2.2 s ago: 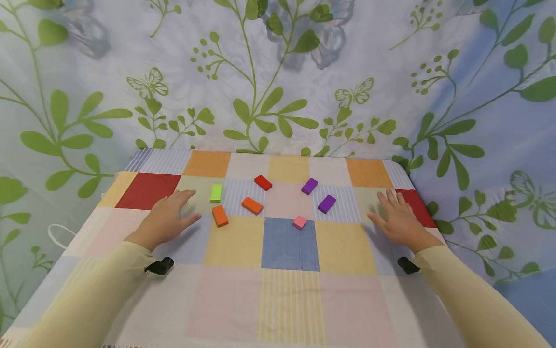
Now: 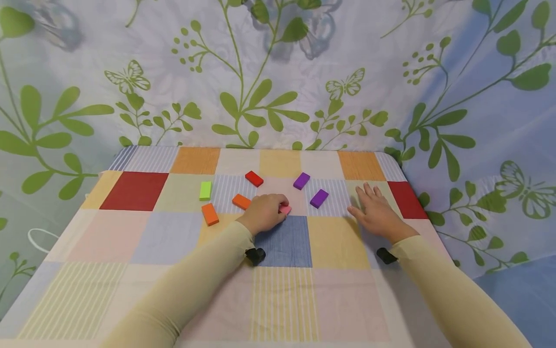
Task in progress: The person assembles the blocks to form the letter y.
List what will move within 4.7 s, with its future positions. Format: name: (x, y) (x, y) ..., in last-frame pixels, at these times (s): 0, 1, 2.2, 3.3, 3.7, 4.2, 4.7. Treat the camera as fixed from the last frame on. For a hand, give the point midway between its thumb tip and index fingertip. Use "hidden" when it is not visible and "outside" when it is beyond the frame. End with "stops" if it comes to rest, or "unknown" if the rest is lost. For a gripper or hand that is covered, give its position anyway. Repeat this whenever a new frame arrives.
right hand: (357, 198) (337, 199) (325, 201) (325, 202) (324, 201) (321, 200) (316, 199)

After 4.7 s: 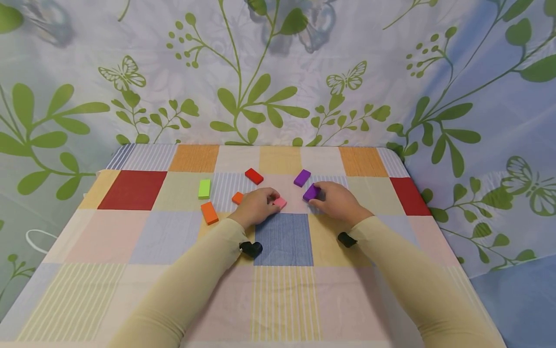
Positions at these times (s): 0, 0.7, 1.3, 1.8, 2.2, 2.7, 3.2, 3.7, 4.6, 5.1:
purple rectangular block: (311, 193) (305, 193) (298, 193) (293, 193) stops
right hand: (317, 197) (311, 195) (304, 194) (299, 197) (297, 195) stops

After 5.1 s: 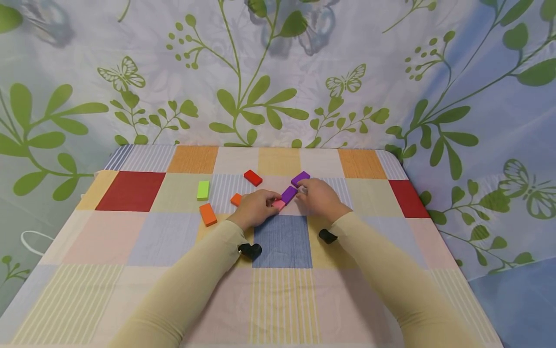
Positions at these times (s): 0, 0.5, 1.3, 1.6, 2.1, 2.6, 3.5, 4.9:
right hand: (301, 191) (309, 181) (306, 181) stops

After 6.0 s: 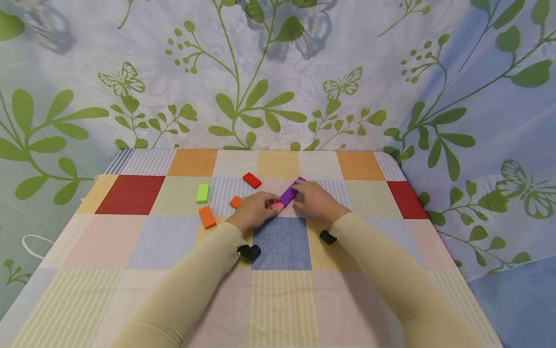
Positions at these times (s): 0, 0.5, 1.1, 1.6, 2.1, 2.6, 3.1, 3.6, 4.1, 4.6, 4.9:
orange rectangular block: (235, 202) (235, 202) (235, 202) (242, 204) (242, 204) (243, 204) (245, 202) (250, 200) (255, 198) (260, 197) (262, 197)
left hand: (284, 206) (284, 206) (276, 202) (249, 204) (248, 206) (248, 205) (250, 204) (256, 200) (260, 199) (265, 197) (268, 197)
right hand: (298, 196) (292, 208) (292, 212) stops

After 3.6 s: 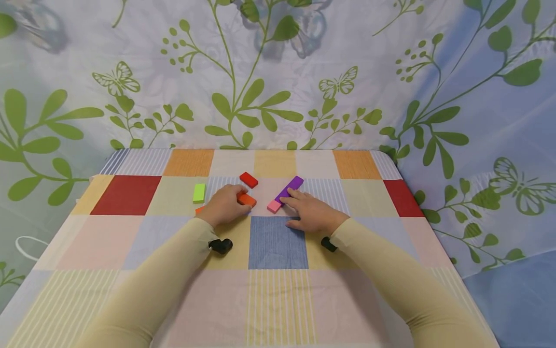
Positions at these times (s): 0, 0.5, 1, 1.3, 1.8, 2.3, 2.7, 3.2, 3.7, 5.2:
orange rectangular block: (247, 200) (252, 198) (257, 197) (259, 197) (262, 197) stops
left hand: (252, 200) (256, 199) (261, 197) (264, 197) (267, 198) stops

